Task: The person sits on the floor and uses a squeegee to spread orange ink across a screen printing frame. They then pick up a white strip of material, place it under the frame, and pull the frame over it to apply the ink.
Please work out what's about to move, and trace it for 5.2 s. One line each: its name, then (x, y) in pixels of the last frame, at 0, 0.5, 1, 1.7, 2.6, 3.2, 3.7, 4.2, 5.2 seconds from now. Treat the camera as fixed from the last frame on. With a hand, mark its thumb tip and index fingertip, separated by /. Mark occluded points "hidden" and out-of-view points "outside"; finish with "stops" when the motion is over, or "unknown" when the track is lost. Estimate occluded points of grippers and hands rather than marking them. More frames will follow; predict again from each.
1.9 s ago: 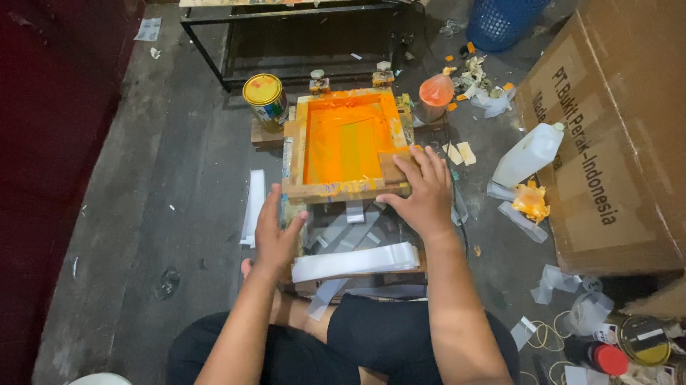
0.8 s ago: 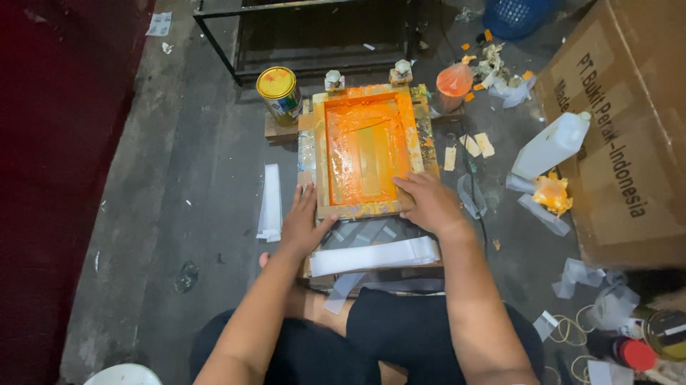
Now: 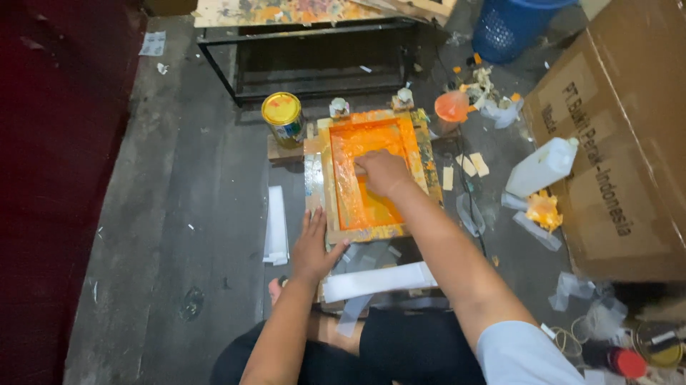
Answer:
wooden squeegee: (375, 168) (383, 214) (366, 162) (384, 221) (374, 189) (372, 164) (376, 186) (376, 180) (378, 187)
right hand: (373, 179)/(357, 168) (382, 221)/(367, 208) (368, 175)/(350, 155) (386, 228)/(369, 218) (376, 198)/(360, 186) (375, 174)/(358, 161) (374, 197)/(363, 184) (381, 189)/(367, 179) (369, 207)/(366, 176)

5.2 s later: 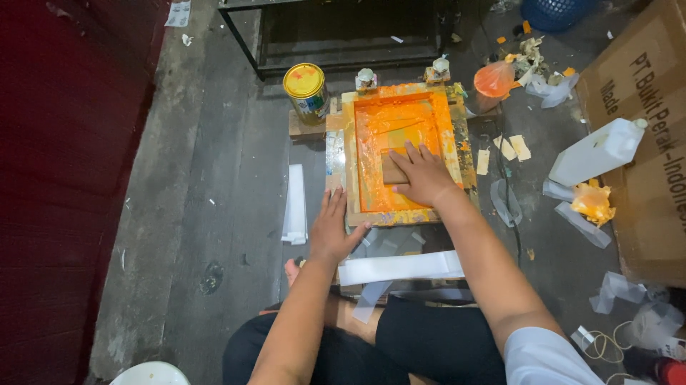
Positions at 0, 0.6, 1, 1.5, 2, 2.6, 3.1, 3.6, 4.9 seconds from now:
wooden squeegee: (403, 168) (397, 203) (395, 157) (399, 187) (393, 161) (394, 203) (395, 159) (394, 204) (398, 191)
right hand: (392, 189)/(391, 155) (402, 215)/(389, 207) (404, 170)/(387, 148) (401, 197)/(387, 185) (398, 174)/(382, 156) (396, 213)/(383, 205) (397, 168)/(380, 150) (398, 211)/(378, 201) (404, 199)/(383, 188)

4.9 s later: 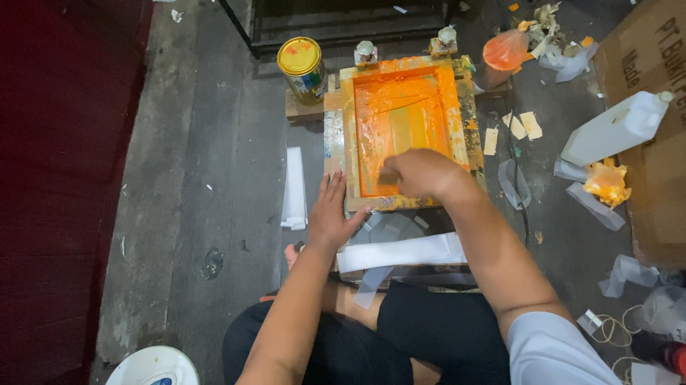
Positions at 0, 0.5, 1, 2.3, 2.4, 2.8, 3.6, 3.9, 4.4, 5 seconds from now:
wooden screen printing frame with orange ink: (402, 135) (402, 135) (402, 135) (405, 134) (405, 134) (406, 127) (406, 103) (408, 100) (408, 103) (407, 112)
wooden squeegee: (401, 174) (405, 130) (464, 180) (470, 168) (472, 167) (482, 153) (498, 108) (501, 105) (502, 109) (496, 124)
translucent white strip: hidden hidden hidden hidden hidden (477, 226) (477, 226) (477, 226) (496, 197) (525, 317)
left hand: (371, 208)/(345, 177) (373, 208)/(346, 177) (373, 207)/(347, 177) (380, 212)/(348, 178) (381, 216)/(348, 177) (374, 211)/(349, 177) (361, 203)/(349, 187) (405, 214)/(413, 187) (401, 215)/(410, 192) (377, 228)/(382, 218)
right hand: (406, 183)/(384, 171) (406, 146)/(388, 129) (468, 199)/(450, 171) (447, 207)/(444, 179) (447, 206)/(444, 178) (452, 193)/(452, 168) (457, 148)/(453, 125) (458, 145)/(456, 119) (457, 149)/(455, 125) (455, 161)/(454, 143)

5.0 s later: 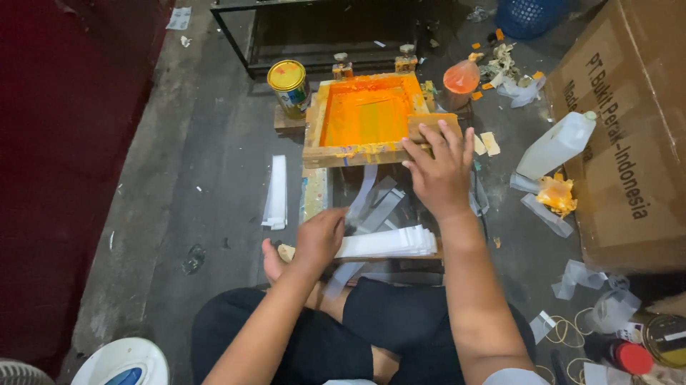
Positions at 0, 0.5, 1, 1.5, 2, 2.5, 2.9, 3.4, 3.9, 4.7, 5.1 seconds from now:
wooden screen printing frame with orange ink: (366, 118) (369, 134) (370, 144) stops
wooden squeegee: (433, 126) (430, 157) (425, 176) stops
translucent white strip: (363, 190) (340, 296) outside (257, 365) (307, 316) (317, 334) (318, 336) (322, 355) outside (358, 347) (364, 354)
left hand: (342, 221)/(347, 212) (327, 248)/(324, 223) (328, 252)/(320, 232) (330, 246)/(318, 236) (329, 271)/(317, 260) (313, 268)/(302, 254) (311, 263)/(298, 249) (309, 262)/(307, 256) (306, 272)/(320, 249) (321, 260)/(314, 238) (336, 259)/(323, 234)
right hand: (406, 160)/(403, 143) (406, 193)/(402, 162) (398, 208)/(396, 175) (340, 231)/(344, 236) (361, 212)/(361, 213) (380, 200)/(376, 198) (385, 200)/(382, 191) (390, 195)/(388, 189) (405, 192)/(401, 186) (358, 214)/(349, 196) (323, 246)/(307, 228)

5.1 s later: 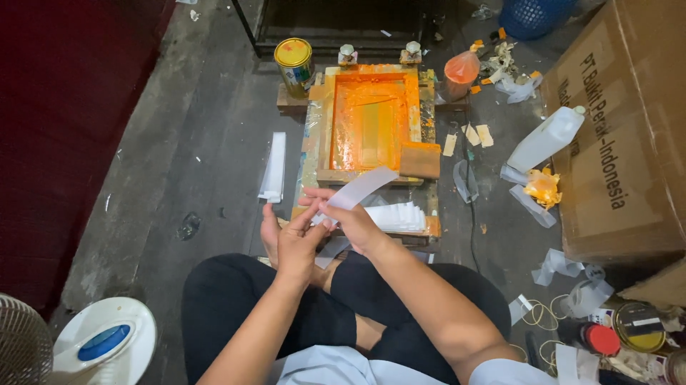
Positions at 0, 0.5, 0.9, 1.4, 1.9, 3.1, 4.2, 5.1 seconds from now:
translucent white strip: (356, 191) (357, 190) (352, 193) (347, 195) (338, 198) (268, 144) (265, 157) (273, 162)
left hand: (330, 221)/(319, 198) (321, 227)/(310, 204) (310, 223)/(299, 199) (303, 226)/(295, 204) (295, 226)/(290, 204) (253, 180)/(257, 174) (270, 180)/(266, 178) (269, 185)/(261, 164)
right hand: (319, 205)/(305, 189) (357, 174)/(340, 161) (372, 167)/(355, 152) (388, 159)/(372, 145) (379, 162)/(365, 149) (258, 110)/(262, 104) (251, 151)/(257, 125) (325, 183)/(334, 143)

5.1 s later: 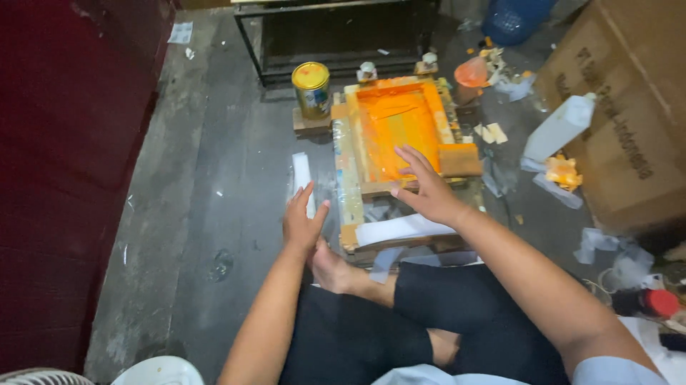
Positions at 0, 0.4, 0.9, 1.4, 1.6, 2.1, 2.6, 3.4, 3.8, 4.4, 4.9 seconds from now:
translucent white strip: hidden hidden hidden hidden hidden hidden hidden hidden (419, 210) (393, 182) (386, 170)
left hand: (326, 204)/(312, 185) (356, 236)/(345, 208) (421, 253)/(408, 213) (376, 214)/(373, 200) (374, 208)/(371, 197) (401, 222)/(398, 203) (389, 238)/(388, 217) (389, 234)/(384, 218) (389, 224)/(382, 224) (356, 176)/(356, 176) (344, 168)/(367, 162)
right hand: (395, 191)/(396, 150) (468, 197)/(484, 163) (496, 221)/(510, 190) (461, 210)/(456, 186) (460, 184)/(454, 166) (456, 215)/(444, 200) (448, 221)/(433, 207) (449, 218)/(439, 207) (451, 203)/(452, 204) (432, 181)/(430, 178) (424, 182)/(421, 179)

